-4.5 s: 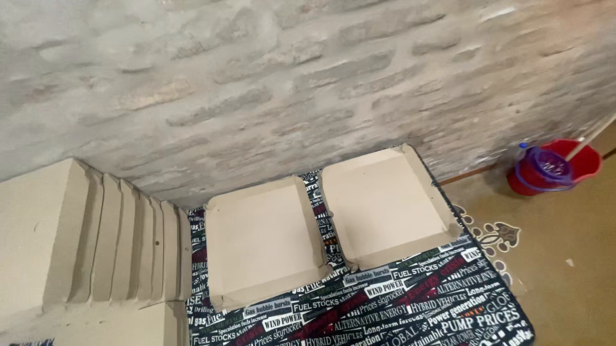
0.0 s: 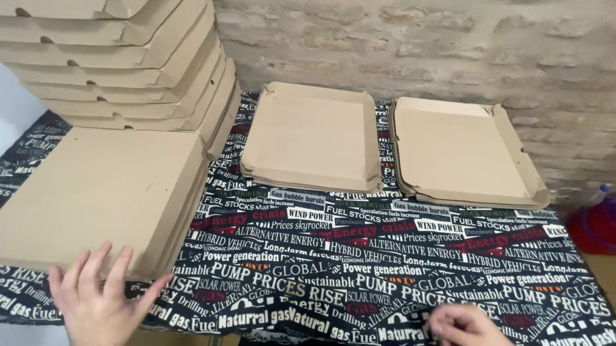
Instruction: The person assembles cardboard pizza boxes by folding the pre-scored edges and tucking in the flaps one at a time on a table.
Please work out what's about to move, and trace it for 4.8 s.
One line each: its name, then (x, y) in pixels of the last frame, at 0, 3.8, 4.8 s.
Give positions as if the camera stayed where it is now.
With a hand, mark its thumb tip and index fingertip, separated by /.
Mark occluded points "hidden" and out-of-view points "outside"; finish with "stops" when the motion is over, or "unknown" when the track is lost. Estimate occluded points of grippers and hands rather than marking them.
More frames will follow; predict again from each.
left hand: (176, 279)/(137, 252) (207, 339)/(203, 340) (103, 263)/(116, 275)
right hand: (426, 327)/(422, 330) (410, 301)/(415, 308) (411, 301)/(418, 310)

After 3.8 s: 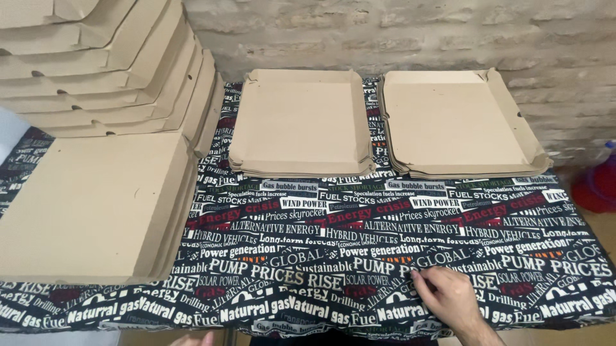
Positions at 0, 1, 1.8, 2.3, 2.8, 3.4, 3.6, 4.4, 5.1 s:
cardboard pizza box lid: (89, 206) (90, 206) (96, 239) (294, 161) (312, 185) (306, 178) (301, 172) (485, 130) (477, 184)
cardboard pizza box bottom tray: hidden hidden hidden hidden hidden hidden hidden (300, 199) (298, 177)
left hand: (217, 330)/(214, 331) (103, 268)/(120, 278) (164, 297)/(155, 298) (284, 261)/(277, 241) (236, 233)/(218, 219) (228, 239)/(209, 220) (221, 239)/(201, 219) (335, 270)/(347, 259) (282, 248)/(291, 237)
right hand: (414, 277)/(419, 282) (415, 276)/(422, 285) (373, 294)/(372, 289) (374, 245)/(375, 213) (375, 218)/(377, 201) (376, 205)/(377, 185) (376, 204)/(380, 183) (430, 225)/(433, 201) (320, 244)/(317, 235)

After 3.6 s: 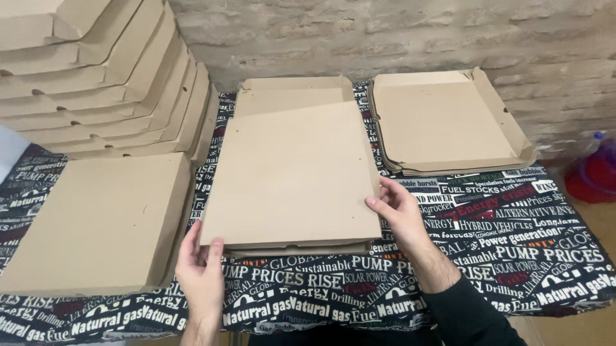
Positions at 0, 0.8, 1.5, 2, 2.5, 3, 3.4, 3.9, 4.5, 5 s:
cardboard pizza box lid: (294, 173) (464, 123) (463, 176) stops
cardboard pizza box bottom tray: hidden (295, 201) (292, 178) (291, 176) (293, 177) (282, 187) (305, 227) (280, 222) (256, 203) (274, 181)
left hand: (219, 241)/(199, 223) (332, 269)/(344, 257) (280, 249)/(288, 238) (302, 264)/(301, 257) (298, 272)/(300, 259) (267, 254)/(260, 241) (230, 304)/(216, 272) (196, 322)/(89, 249) (288, 278)/(292, 247) (259, 241)/(261, 233)
right hand: (368, 201)/(371, 180) (419, 216)/(420, 193) (316, 243)/(313, 234) (308, 241)/(313, 237) (305, 246)/(317, 245) (326, 239)/(337, 248) (358, 205)/(373, 186) (343, 236)/(351, 236) (335, 226)/(311, 211) (339, 232)/(329, 223)

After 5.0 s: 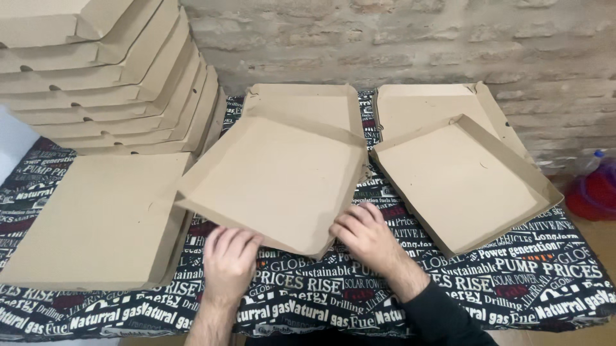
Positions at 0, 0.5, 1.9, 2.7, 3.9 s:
cardboard pizza box bottom tray: (279, 183) (317, 184) (293, 209) (316, 202) (310, 210)
left hand: (261, 241)/(263, 233) (290, 264)/(289, 255) (223, 273)/(223, 268) (254, 265)/(243, 238) (256, 295)/(257, 292)
right hand: (340, 236)/(332, 226) (324, 251)/(298, 252) (394, 217)/(392, 194) (329, 237)/(313, 234) (348, 235)/(330, 232)

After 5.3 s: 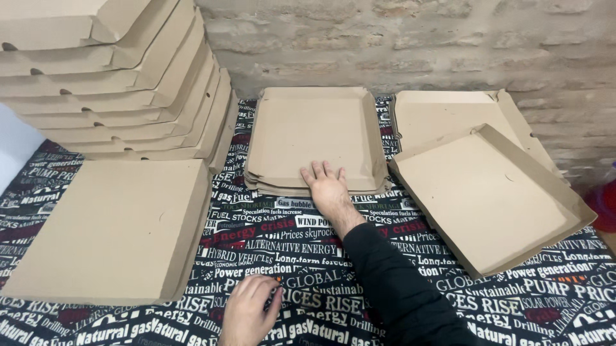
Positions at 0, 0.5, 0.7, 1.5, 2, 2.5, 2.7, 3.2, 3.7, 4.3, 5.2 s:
cardboard pizza box lid: (489, 199) (489, 199) (489, 199) (489, 199) (489, 185) (392, 175) (397, 178) (403, 186) (403, 185) (369, 187) (372, 157)
cardboard pizza box bottom tray: (315, 136) (317, 137) (318, 137) (344, 136) stops
left hand: (283, 294)/(282, 284) (283, 296)/(282, 289) (283, 296)/(281, 290) (268, 285)/(265, 285) (272, 286)/(269, 286) (279, 288)/(274, 284) (289, 279)/(283, 273) (347, 252)/(350, 243) (349, 259)/(354, 240) (287, 212)/(291, 207) (356, 229)/(353, 214)
right hand: (322, 188)/(302, 168) (315, 185)/(301, 169) (299, 194)/(297, 173) (499, 282)/(506, 241) (512, 233)/(510, 232) (394, 233)/(382, 227) (382, 243)/(380, 235) (359, 244)/(379, 246) (362, 248)/(377, 249) (443, 234)/(428, 225) (373, 218)/(391, 208)

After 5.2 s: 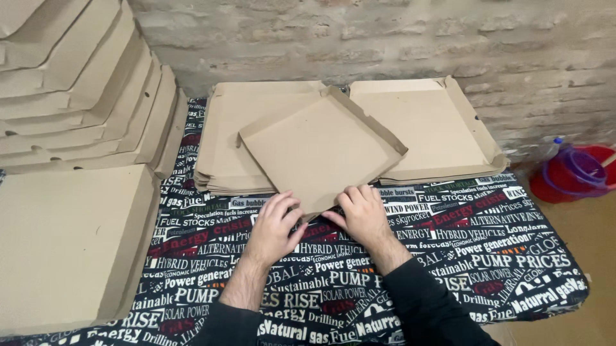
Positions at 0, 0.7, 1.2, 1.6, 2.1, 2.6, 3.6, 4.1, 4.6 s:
cardboard pizza box lid: (321, 151) (336, 157) (329, 155) (313, 157) (331, 156) (327, 157) (333, 163) (355, 151) (354, 158)
left hand: (308, 225)/(303, 210) (306, 231)/(303, 227) (291, 221)/(295, 214) (257, 206)/(257, 207) (320, 237)/(310, 208) (320, 235)/(306, 233) (243, 196)/(214, 177) (308, 219)/(309, 212) (306, 226)/(301, 218)
right hand: (324, 212)/(341, 201) (319, 217)/(339, 212) (382, 182)/(387, 181) (387, 199)/(380, 179) (336, 212)/(334, 209) (330, 212)/(324, 211) (376, 188)/(382, 184) (337, 209)/(323, 207) (330, 215)/(318, 211)

